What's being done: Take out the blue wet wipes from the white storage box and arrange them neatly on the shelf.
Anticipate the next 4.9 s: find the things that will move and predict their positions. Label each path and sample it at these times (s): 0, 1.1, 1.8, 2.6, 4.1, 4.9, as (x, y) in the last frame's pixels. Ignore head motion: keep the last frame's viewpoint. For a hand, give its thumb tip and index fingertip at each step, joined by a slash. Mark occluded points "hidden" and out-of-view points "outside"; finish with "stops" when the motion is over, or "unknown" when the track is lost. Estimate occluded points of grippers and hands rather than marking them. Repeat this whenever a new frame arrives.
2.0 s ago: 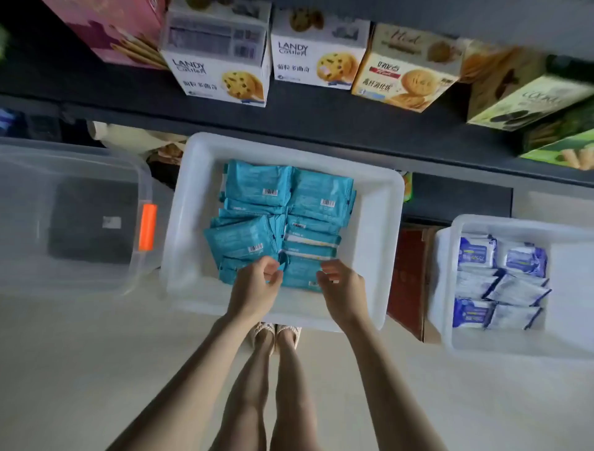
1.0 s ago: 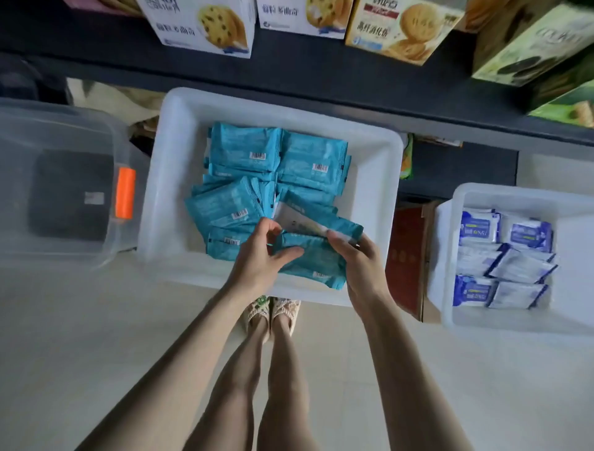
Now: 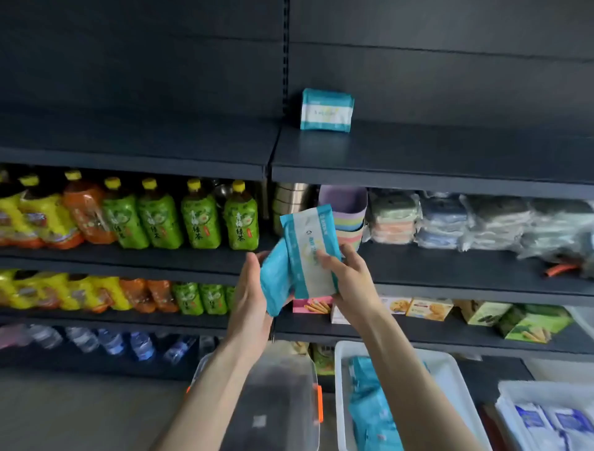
blue wet wipes pack: (276, 277) (301, 102) (315, 117) (321, 116) hidden hidden
blue wet wipes pack: (312, 251) (341, 106) (341, 97) (346, 103) (326, 117) (328, 116)
left hand: (254, 250)/(279, 248) (304, 106)/(298, 90) (324, 118)/(327, 99) (306, 114)/(305, 96) (316, 124)/(303, 108) (330, 114)/(329, 109)
right hand: (316, 252)/(314, 242) (344, 103)/(344, 95) (342, 98)/(346, 91) (350, 102)/(349, 94) (336, 126)/(343, 93) (378, 106)/(379, 101)

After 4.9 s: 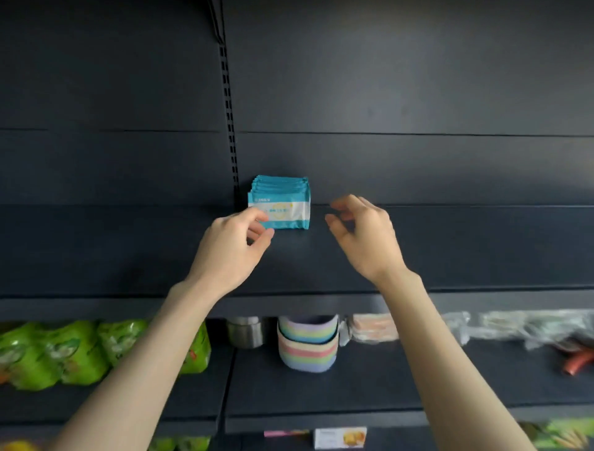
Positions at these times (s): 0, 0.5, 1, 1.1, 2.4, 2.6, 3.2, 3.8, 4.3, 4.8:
blue wet wipes pack: hidden hidden outside outside outside outside outside (191, 264) (240, 206) (247, 196)
blue wet wipes pack: hidden outside outside outside outside outside outside (275, 265) (299, 202) (295, 185)
left hand: (269, 228)/(269, 220) outside outside outside outside outside outside (200, 287)/(177, 243) (237, 216)/(228, 208) (239, 190)/(240, 184)
right hand: (330, 213)/(331, 205) outside outside outside outside outside (309, 445)/(316, 445) (290, 260)/(296, 244) (306, 202)/(308, 196) (301, 183)/(302, 178)

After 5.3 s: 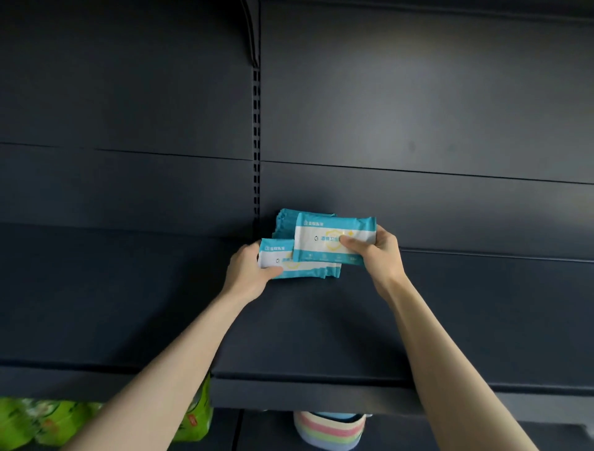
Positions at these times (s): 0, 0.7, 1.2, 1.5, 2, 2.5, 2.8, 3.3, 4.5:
blue wet wipes pack: (334, 238) (308, 264) stops
left hand: (280, 268)/(275, 250) (296, 275)/(279, 245) (296, 275)/(277, 248) (297, 274)/(281, 241) (284, 258)/(277, 238) outside outside outside outside
right hand: (341, 238)/(345, 230) (316, 273)/(334, 229) (321, 278)/(324, 227) (326, 275)/(323, 226) (337, 263)/(344, 226) outside outside outside outside

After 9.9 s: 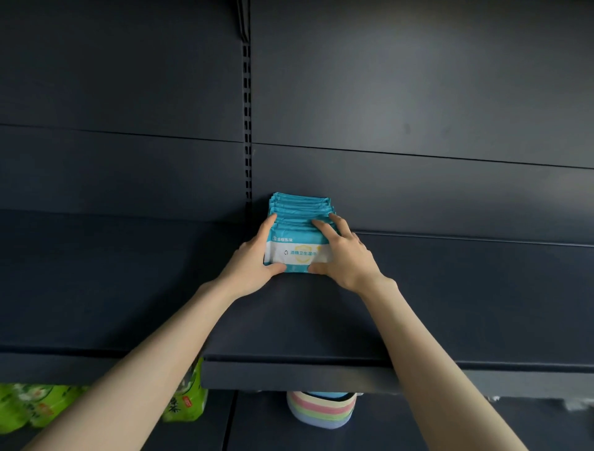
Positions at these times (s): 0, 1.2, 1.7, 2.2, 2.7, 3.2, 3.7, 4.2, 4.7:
blue wet wipes pack: hidden hidden hidden outside outside outside outside (377, 432) (467, 308)
blue wet wipes pack: hidden outside outside outside outside outside outside (451, 407) (531, 309)
left hand: (285, 265)/(274, 211) outside outside outside outside outside outside (350, 391)/(381, 360) (485, 311)/(470, 292)
right hand: (309, 266)/(314, 216) outside outside outside outside outside outside (463, 409)/(442, 389) (513, 312)/(499, 296)

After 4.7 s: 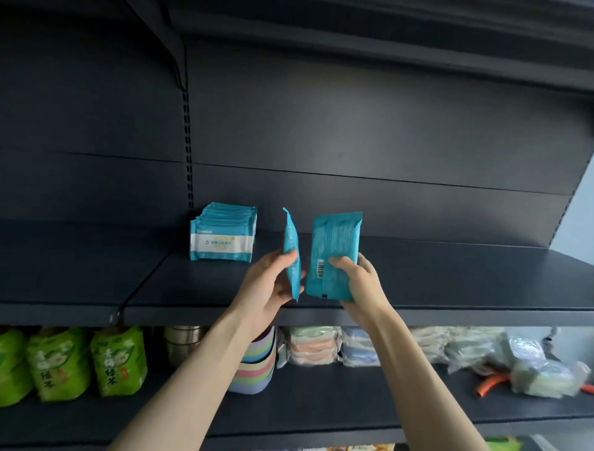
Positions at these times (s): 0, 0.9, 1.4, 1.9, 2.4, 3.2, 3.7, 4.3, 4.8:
blue wet wipes pack: (291, 254) (292, 224) (294, 219) (290, 218) (292, 227) (293, 226) (290, 221) hidden hidden
blue wet wipes pack: (334, 256) (324, 225) (325, 220) (326, 219) (327, 212) (330, 213) (321, 217) (294, 222) (292, 220)
left hand: (297, 253)/(301, 248) (298, 225)/(289, 214) (293, 225)/(287, 216) (294, 229)/(282, 216) (295, 229)/(289, 223) (289, 229)/(281, 220) (283, 223)/(272, 215) (281, 228)/(274, 223) (279, 225)/(269, 216)
right hand: (327, 259)/(326, 253) (316, 214)/(319, 218) (324, 217)/(327, 210) (330, 215)/(339, 211) (329, 216)/(337, 211) (331, 217)/(334, 211) (324, 221)/(333, 218) (300, 229)/(310, 226) (302, 228)/(308, 209)

